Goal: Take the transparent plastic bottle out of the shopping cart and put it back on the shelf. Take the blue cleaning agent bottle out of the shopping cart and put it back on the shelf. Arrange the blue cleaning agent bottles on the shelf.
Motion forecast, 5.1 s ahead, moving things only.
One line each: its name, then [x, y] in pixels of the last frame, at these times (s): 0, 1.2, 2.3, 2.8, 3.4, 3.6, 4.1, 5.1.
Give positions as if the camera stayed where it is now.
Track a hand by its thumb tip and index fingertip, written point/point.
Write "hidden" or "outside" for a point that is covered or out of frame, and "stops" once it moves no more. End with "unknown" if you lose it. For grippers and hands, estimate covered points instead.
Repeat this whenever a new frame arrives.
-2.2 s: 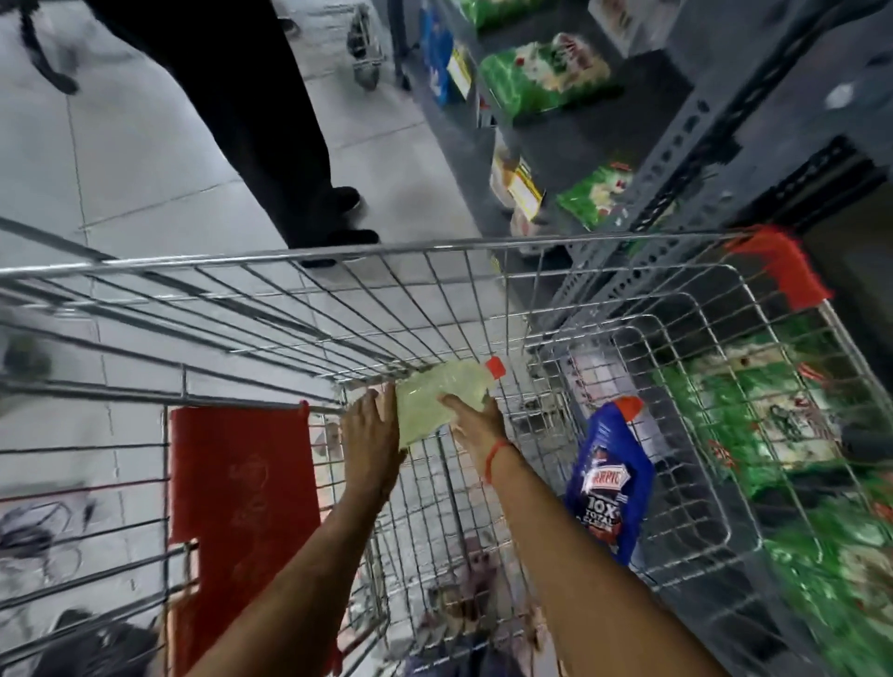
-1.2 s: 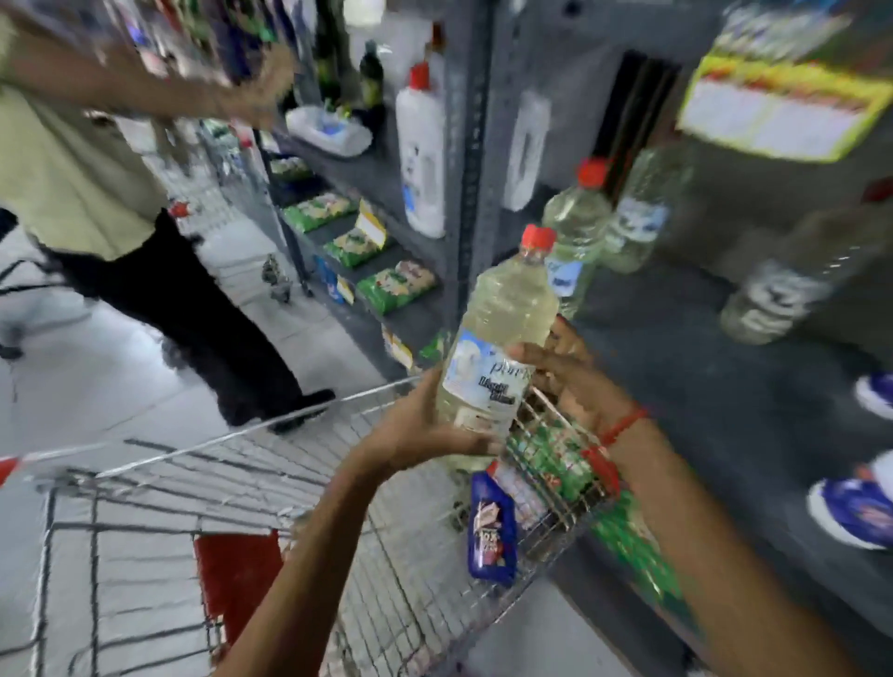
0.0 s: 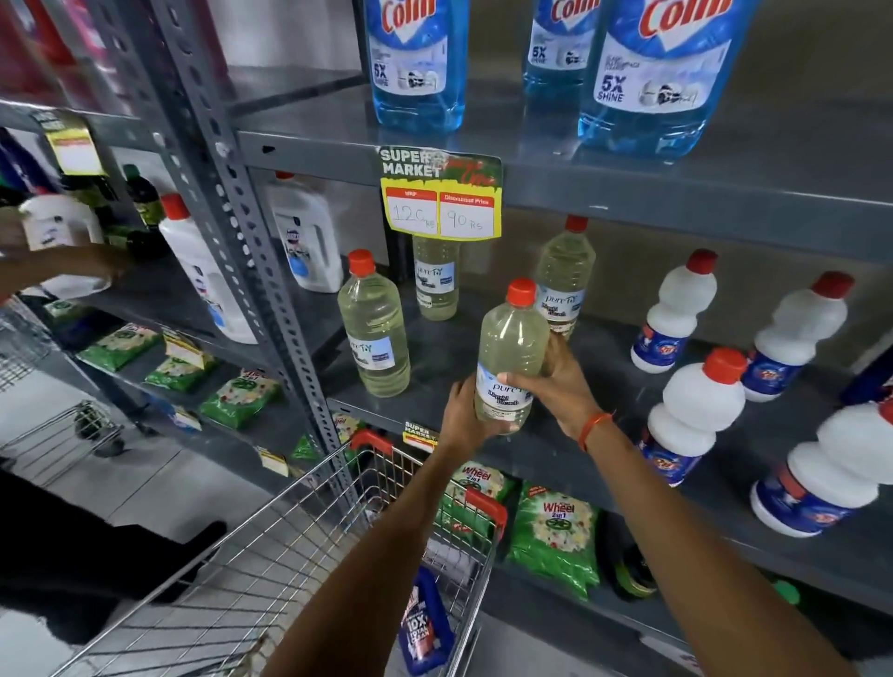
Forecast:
blue Harpic bottle: [423, 618] [415, 607] [365, 516] [610, 431] outside outside outside outside
left hand: [510, 430]/[481, 377] [377, 606]/[372, 605] [329, 549]/[331, 531] [591, 494]/[587, 456] outside outside outside outside
right hand: [501, 386]/[525, 335] [396, 575]/[396, 544] [383, 523]/[377, 490] [676, 489]/[667, 442] outside outside outside outside

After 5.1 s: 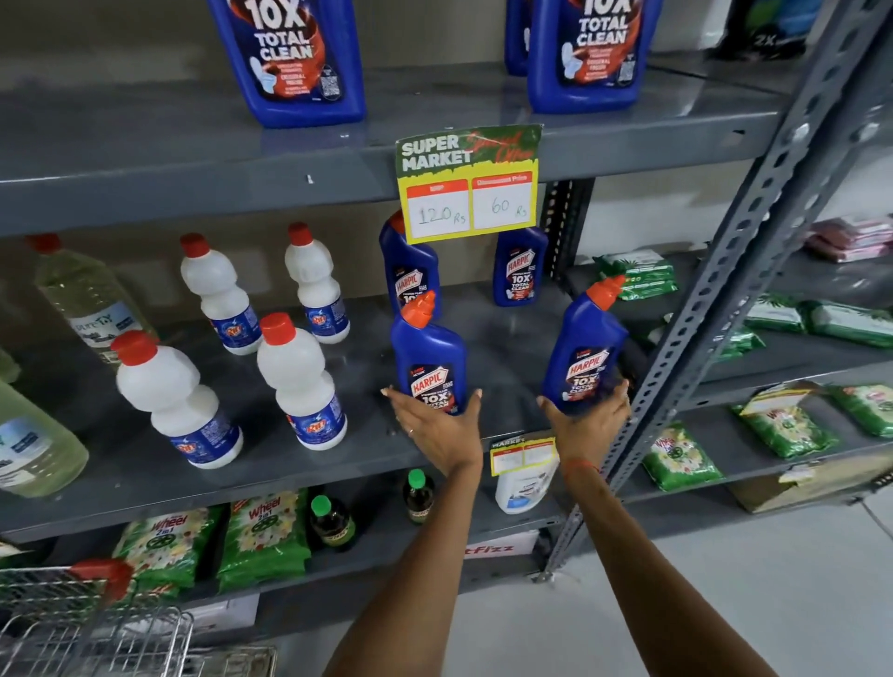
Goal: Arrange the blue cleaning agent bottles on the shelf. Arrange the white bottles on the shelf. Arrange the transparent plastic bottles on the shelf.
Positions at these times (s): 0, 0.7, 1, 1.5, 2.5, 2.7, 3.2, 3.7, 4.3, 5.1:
transparent bottle with red cap: [28, 444] [28, 444] [28, 444] [28, 444] [28, 444] [28, 444] [28, 444] [28, 444] [5, 412] [25, 411]
blue Harpic bottle: [585, 350] [590, 346] [590, 346] [592, 345] [425, 379] [425, 379] [425, 379] [425, 379] hidden hidden
white bottle with red cap: [176, 402] [176, 402] [176, 402] [176, 402] [197, 399] [201, 397] [199, 396] [181, 399] stops
white bottle with red cap: [300, 382] [300, 382] [300, 382] [300, 382] [330, 379] [335, 375] [331, 375] [324, 384] stops
left hand: [485, 390]/[388, 389] [481, 395]/[399, 390] [482, 396]/[400, 391] [485, 392]/[398, 389] [238, 453]/[192, 426] [233, 449]/[198, 428] [236, 448]/[193, 428] [158, 464]/[70, 436] outside outside
right hand: [537, 401]/[617, 384] [543, 396]/[608, 370] [542, 397]/[607, 371] [542, 396]/[611, 370] [290, 444]/[334, 414] [296, 439]/[337, 411] [292, 439]/[334, 410] [235, 438]/[311, 398] outside/[73, 428] outside/[59, 440]

